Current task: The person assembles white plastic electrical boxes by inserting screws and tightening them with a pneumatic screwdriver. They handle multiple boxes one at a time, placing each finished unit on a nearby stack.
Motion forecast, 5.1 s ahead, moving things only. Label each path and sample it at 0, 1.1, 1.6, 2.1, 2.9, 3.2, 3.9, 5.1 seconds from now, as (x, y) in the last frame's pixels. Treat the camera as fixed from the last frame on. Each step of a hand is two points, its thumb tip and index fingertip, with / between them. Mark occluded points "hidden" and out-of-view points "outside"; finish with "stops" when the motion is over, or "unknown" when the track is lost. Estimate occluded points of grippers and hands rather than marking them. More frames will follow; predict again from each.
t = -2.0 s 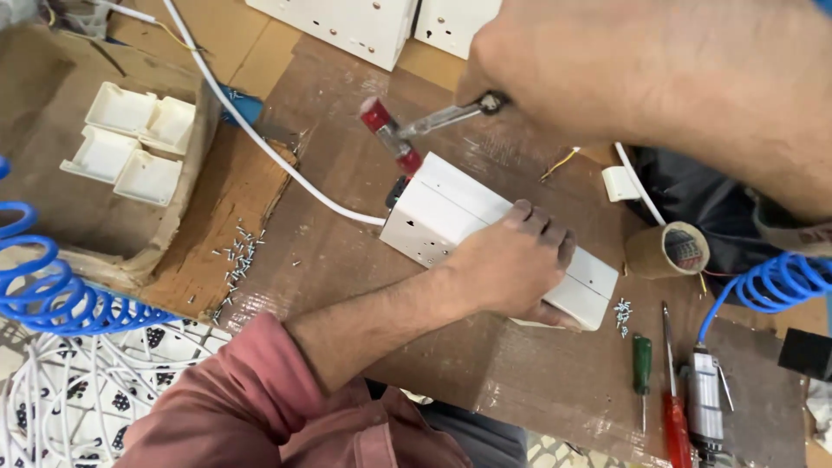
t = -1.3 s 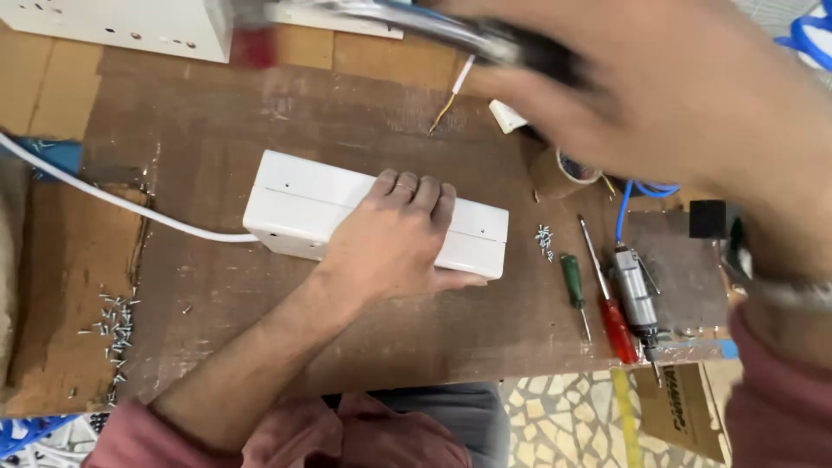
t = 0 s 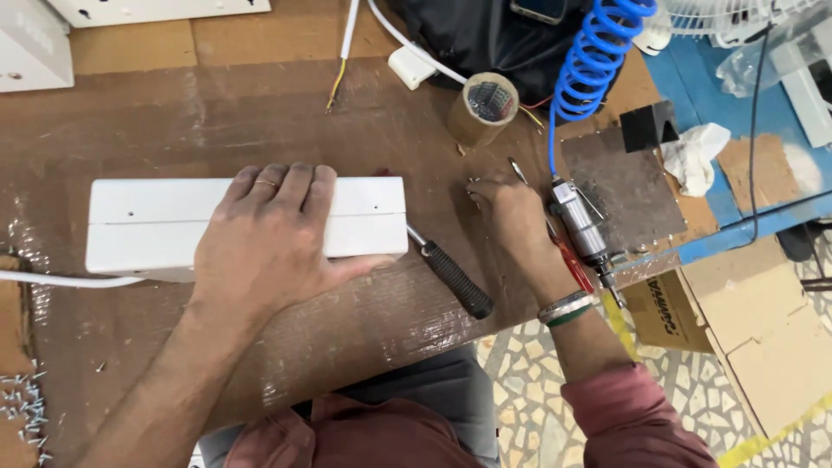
right hand: (477, 201)/(471, 190) (386, 216)/(382, 206) (377, 214)/(376, 201) (383, 219)/(369, 203) (381, 224)/(362, 187) (381, 218)/(366, 170) (382, 221)/(379, 156) (396, 217)/(391, 169)

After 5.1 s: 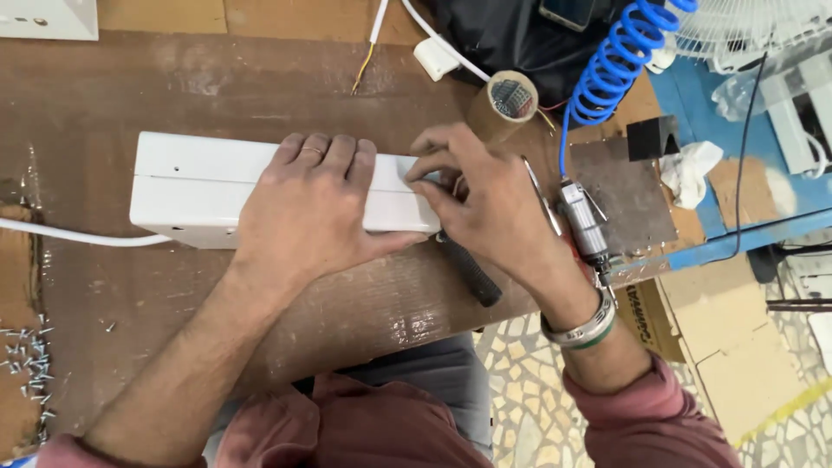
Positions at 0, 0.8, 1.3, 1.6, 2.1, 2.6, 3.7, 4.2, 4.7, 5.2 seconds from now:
white electrical box with cable: (283, 190) (270, 188) (265, 193) (269, 192) (265, 189) (263, 188) (285, 195) (270, 188) (260, 191) (262, 186)
silver pneumatic screwdriver with blue hose: (585, 226) (585, 226) (585, 226) (585, 226) (585, 226) (585, 226) (585, 226) (585, 226) (564, 212) (624, 205)
small silver screw: (408, 179) (395, 181) (395, 184) (394, 186) (393, 184) (394, 185) (396, 180) (397, 169) (384, 174) (384, 174)
left hand: (416, 233)/(354, 145) (413, 230)/(357, 156) (415, 234)/(355, 162) (416, 232)/(356, 157) (420, 230)/(359, 156) (418, 233)/(356, 154) (413, 229)/(361, 150) (411, 224)/(360, 137) (400, 225)/(342, 139) (402, 222)/(349, 140)
right hand: (423, 190)/(427, 139) (405, 193)/(405, 156) (403, 190)/(408, 150) (400, 191)/(403, 153) (406, 192)/(393, 159) (406, 188)/(405, 158) (412, 187)/(415, 161) (401, 186)/(422, 148) (553, 215)/(582, 217) (609, 196)/(596, 155)

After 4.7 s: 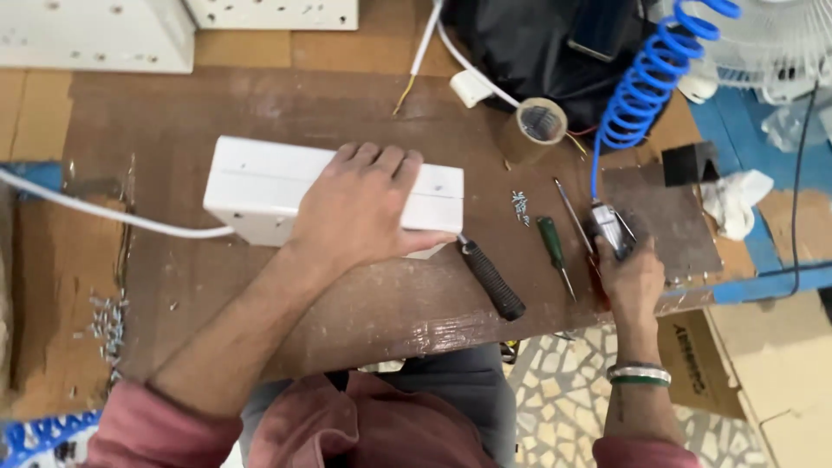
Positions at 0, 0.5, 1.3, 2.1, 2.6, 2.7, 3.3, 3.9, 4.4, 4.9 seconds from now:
silver pneumatic screwdriver with blue hose: (616, 239) (673, 213) (561, 83) (496, 61) (505, 59) (511, 63) (620, 98) (668, 106) (680, 117) (684, 124)
small silver screw: (438, 189) (438, 189) (438, 189) (438, 189) (438, 189) (438, 189) (455, 174) (460, 172) (457, 166) (463, 172)
left hand: (451, 235)/(405, 154) (454, 231)/(411, 155) (450, 231)/(405, 159) (450, 227)/(405, 163) (452, 229)/(410, 158) (451, 228)/(425, 155) (446, 179)/(450, 168) (447, 186)/(453, 171) (438, 180)/(446, 159) (450, 190)/(449, 164)
right hand: (604, 242)/(635, 247) (659, 206)/(647, 168) (505, 89)/(513, 101) (431, 106)/(462, 46) (451, 100)/(481, 41) (456, 102)/(484, 41) (573, 93)/(616, 47) (625, 95)/(631, 98) (629, 99)/(671, 69) (633, 108)/(678, 69)

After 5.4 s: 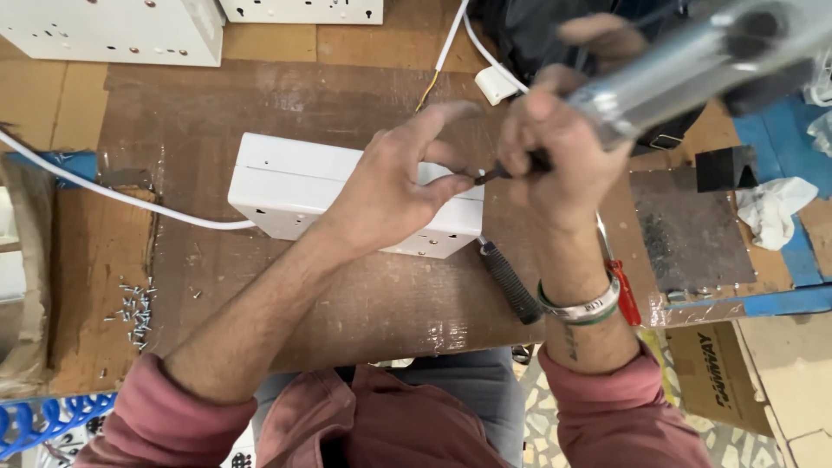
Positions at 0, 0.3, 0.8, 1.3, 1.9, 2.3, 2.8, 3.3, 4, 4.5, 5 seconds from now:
white electrical box with cable: (351, 195) (351, 195) (351, 195) (351, 195) (351, 195) (349, 182) (354, 179) (355, 183) (365, 183) stops
silver pneumatic screwdriver with blue hose: (650, 88) (562, 78) (553, 89) (552, 93) (515, 74) (516, 75) (526, 70) (535, 86) (822, 130) (808, 242) outside
left hand: (469, 185)/(476, 105) (447, 188)/(457, 119) (448, 182)/(450, 123) (449, 181)/(446, 121) (446, 183)/(445, 151) (445, 175)/(441, 136) (440, 170)/(439, 156) (439, 172)/(436, 159) (548, 265)/(565, 244) (536, 194)/(545, 191) (594, 237)/(592, 229)
right hand: (526, 99)/(577, 35) (469, 114)/(483, 51) (454, 127)/(510, 43) (452, 135)/(512, 54) (432, 134)/(455, 79) (435, 134)/(465, 57) (437, 132)/(461, 78) (442, 140)/(479, 95) (741, 125)/(794, 89) (766, 220)/(767, 222) (817, 215)/(775, 230)

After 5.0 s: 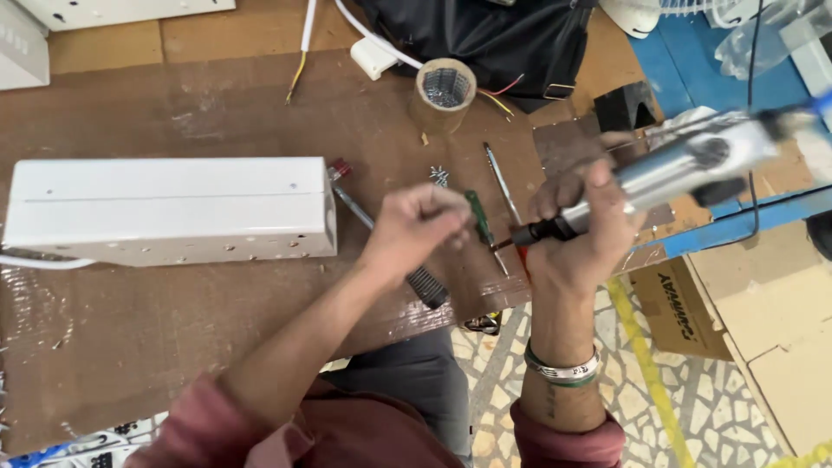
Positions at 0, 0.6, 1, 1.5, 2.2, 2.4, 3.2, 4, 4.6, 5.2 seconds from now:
white electrical box with cable: (170, 211) (170, 211) (170, 211) (170, 211) (170, 211) (170, 211) (170, 211) (232, 228) (225, 283) (263, 256)
silver pneumatic screwdriver with blue hose: (650, 179) (166, 237) outside outside outside outside outside outside (558, 221) (523, 250)
small silver screw: (468, 216) (265, 257) (150, 234) (57, 148) (34, 148) (29, 149) (36, 155) hidden hidden hidden
left hand: (464, 213)/(464, 204) (259, 275)/(261, 253) (151, 245)/(104, 184) (47, 160)/outside (29, 156)/outside (29, 156)/outside (30, 163)/outside (66, 211)/(11, 158) (45, 300)/(68, 278) (144, 346)/(115, 259)
right hand: (617, 160)/(594, 181) (299, 176)/(302, 86) (46, 131)/(41, 107) outside outside outside outside outside (560, 237)/(585, 220) (337, 316)/(361, 241)

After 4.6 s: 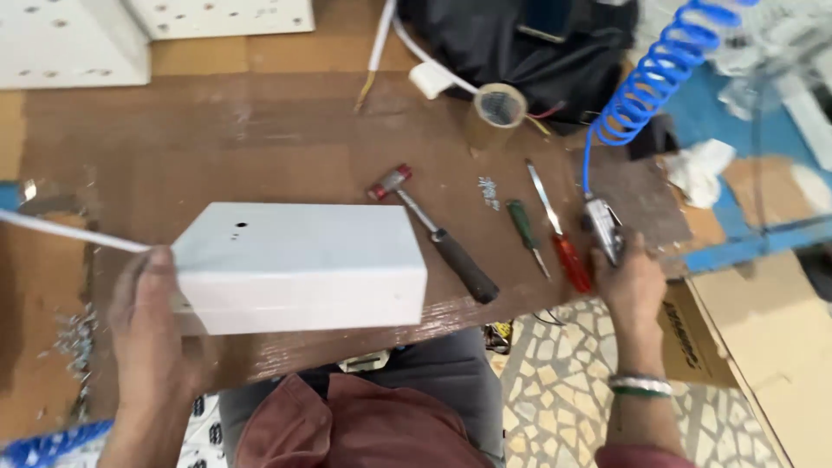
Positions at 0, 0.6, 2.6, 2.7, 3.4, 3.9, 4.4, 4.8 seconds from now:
white electrical box with cable: (299, 266) (324, 247) outside outside outside outside outside hidden
silver pneumatic screwdriver with blue hose: (606, 234) (584, 254) stops
left hand: (158, 265)/(170, 248) (229, 317)/(205, 237) unknown
right hand: (603, 251)/(628, 237) (395, 307)/(420, 239) outside outside outside outside outside outside

